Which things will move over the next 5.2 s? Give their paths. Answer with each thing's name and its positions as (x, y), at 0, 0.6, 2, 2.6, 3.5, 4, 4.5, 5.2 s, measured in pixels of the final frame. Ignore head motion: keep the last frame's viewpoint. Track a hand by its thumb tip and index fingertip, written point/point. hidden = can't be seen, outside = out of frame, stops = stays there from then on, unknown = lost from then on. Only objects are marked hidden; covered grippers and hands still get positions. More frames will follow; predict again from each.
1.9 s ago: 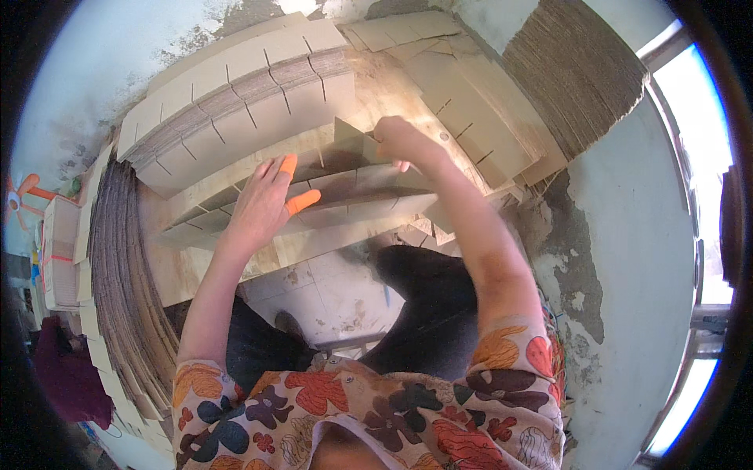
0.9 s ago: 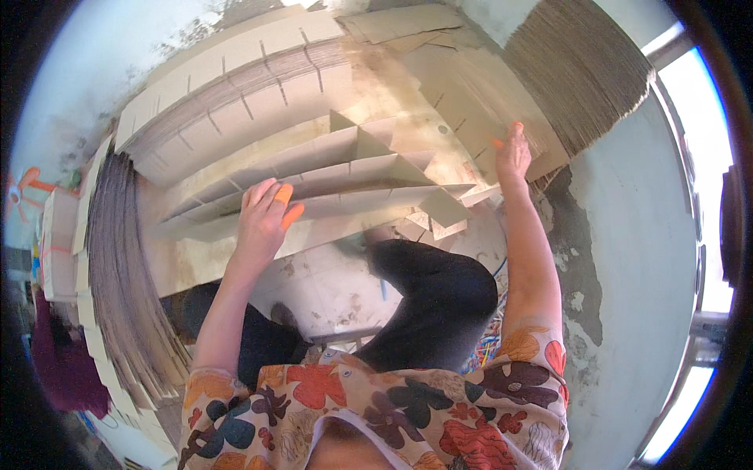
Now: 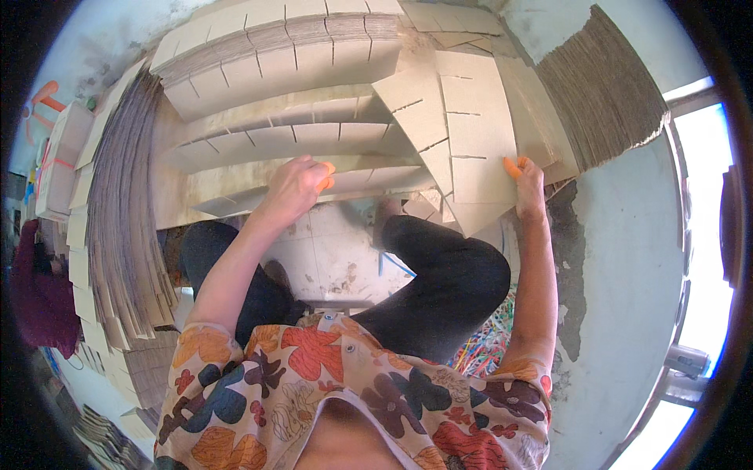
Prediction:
interlocked cardboard divider grid: (304, 143) (299, 147) (295, 161) (296, 156) stops
short slotted cardboard sheet: (476, 132) (436, 110) (411, 119) (404, 118) (391, 128) (387, 127) (393, 133) (393, 150)
left hand: (329, 183)/(328, 172) (344, 182)/(338, 174) (316, 146)/(313, 141) (315, 107)/(308, 100) (312, 102)/(308, 100) (347, 183)/(339, 175) (344, 181)/(332, 176) (339, 184)/(331, 179)
right hand: (507, 159)/(506, 164) (482, 152)/(491, 120) (454, 159)/(458, 128) (453, 162)/(454, 125) (434, 161)/(434, 149) (432, 170)/(430, 143) (437, 178)/(425, 132) (420, 185)/(416, 161)

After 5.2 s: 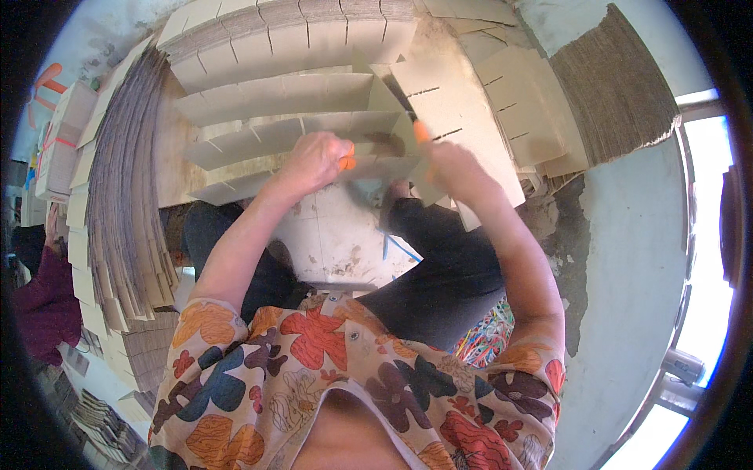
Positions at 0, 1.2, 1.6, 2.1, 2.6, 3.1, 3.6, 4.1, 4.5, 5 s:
interlocked cardboard divider grid: (306, 129) (299, 118) (293, 119) (284, 118) (284, 115) (280, 114) (284, 116) (286, 121) stops
short slotted cardboard sheet: (456, 117) (458, 121) (475, 73) (375, 88) (374, 87) (372, 86) (365, 97) (361, 100) (363, 106) (361, 108)
left hand: (349, 163)/(341, 158) (327, 153)/(317, 146) (325, 154)/(314, 142) (326, 154)/(319, 146) (328, 149)/(321, 142) (329, 150)/(320, 144) (340, 151)/(330, 146) (340, 151)/(334, 148) (336, 151)/(327, 146) (335, 152)/(321, 148)
right hand: (432, 168)/(428, 144) (491, 129)/(497, 127) (507, 97)/(521, 77) (400, 103)/(404, 60) (394, 102)/(397, 62) (394, 103)/(400, 67) (393, 120)/(388, 99) (393, 127)/(387, 105) (388, 136)/(376, 87) (395, 134)/(391, 120)

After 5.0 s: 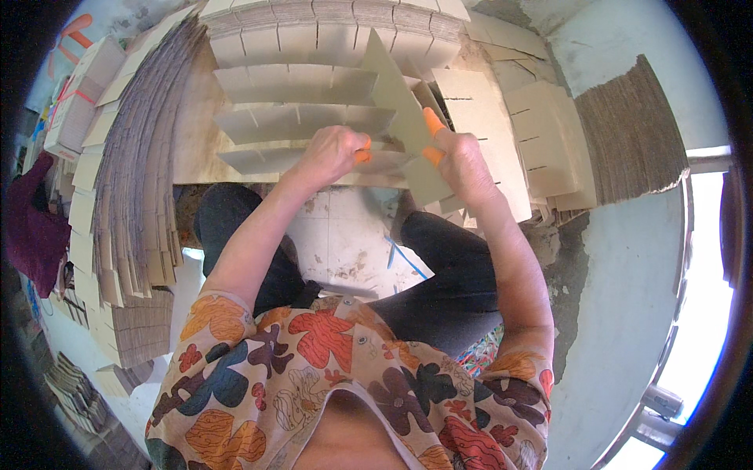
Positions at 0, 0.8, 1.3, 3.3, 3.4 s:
interlocked cardboard divider grid: (324, 120) (333, 125) (338, 127) (311, 122) (311, 122)
short slotted cardboard sheet: (406, 120) (395, 134) (399, 140) hidden hidden
short slotted cardboard sheet: (482, 129) (482, 129) (484, 147) (332, 117) (327, 117)
left hand: (370, 157)/(356, 151) (365, 164)/(354, 152) (339, 166)/(331, 148) (332, 162)/(325, 156) (333, 162)/(327, 156)
right hand: (433, 150)/(431, 136) (415, 178)/(417, 140) (506, 154)/(516, 154) (402, 116)/(410, 106) (399, 116)/(406, 105)

